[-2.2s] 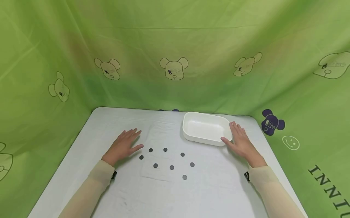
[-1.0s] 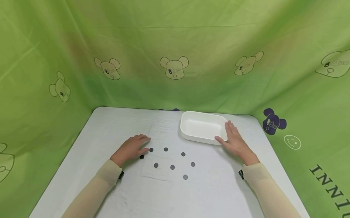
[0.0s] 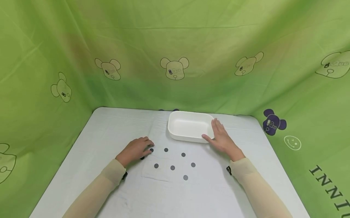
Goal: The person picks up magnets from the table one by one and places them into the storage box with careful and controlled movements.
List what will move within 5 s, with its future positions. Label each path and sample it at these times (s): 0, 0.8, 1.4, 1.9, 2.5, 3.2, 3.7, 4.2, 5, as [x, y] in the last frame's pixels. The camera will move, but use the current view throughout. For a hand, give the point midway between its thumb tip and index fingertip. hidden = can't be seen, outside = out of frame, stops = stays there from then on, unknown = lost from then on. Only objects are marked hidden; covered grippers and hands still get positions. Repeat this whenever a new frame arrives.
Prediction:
white plastic storage box: hidden [183, 126] [178, 126] [175, 126] stops
dark round magnet: [151, 150] [151, 150] [151, 150] [152, 150] [153, 151] [160, 139] [166, 131] [170, 127] [173, 127]
left hand: [162, 149] [161, 150] [161, 151] [161, 151] [162, 151] [169, 139] [174, 131] [178, 127] [182, 126]

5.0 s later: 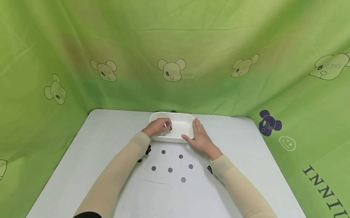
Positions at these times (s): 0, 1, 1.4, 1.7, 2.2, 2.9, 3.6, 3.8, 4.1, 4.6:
left hand: [179, 128] [178, 130] [178, 130] [178, 130] [179, 129] [176, 127] [167, 130] [163, 132] [158, 135] [152, 145]

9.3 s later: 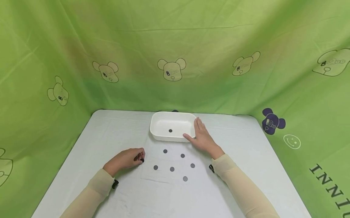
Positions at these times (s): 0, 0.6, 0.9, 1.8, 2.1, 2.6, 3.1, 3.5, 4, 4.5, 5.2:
dark round magnet: [142, 160] [144, 160] [145, 157] [149, 150] [152, 147] [157, 142] [162, 135] [165, 131] [166, 128] [166, 128] [167, 131]
left hand: [151, 161] [153, 160] [154, 157] [158, 150] [160, 147] [166, 142] [172, 136] [174, 131] stops

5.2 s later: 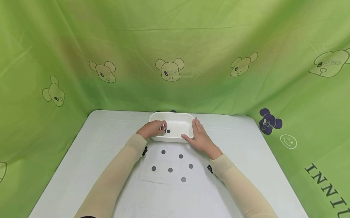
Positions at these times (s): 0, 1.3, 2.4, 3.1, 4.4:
left hand: [174, 131] [174, 133] [175, 129] [170, 134] [162, 151]

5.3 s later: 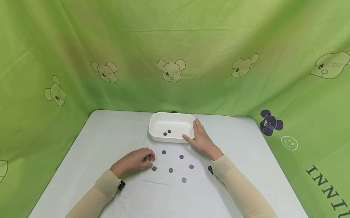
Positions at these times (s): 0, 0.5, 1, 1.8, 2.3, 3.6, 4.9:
dark round magnet: [154, 168] [154, 168] [154, 168] [155, 169] [155, 169] [160, 161] [168, 134]
left hand: [162, 163] [163, 165] [163, 168] [163, 168] [163, 169] [167, 161] [177, 133]

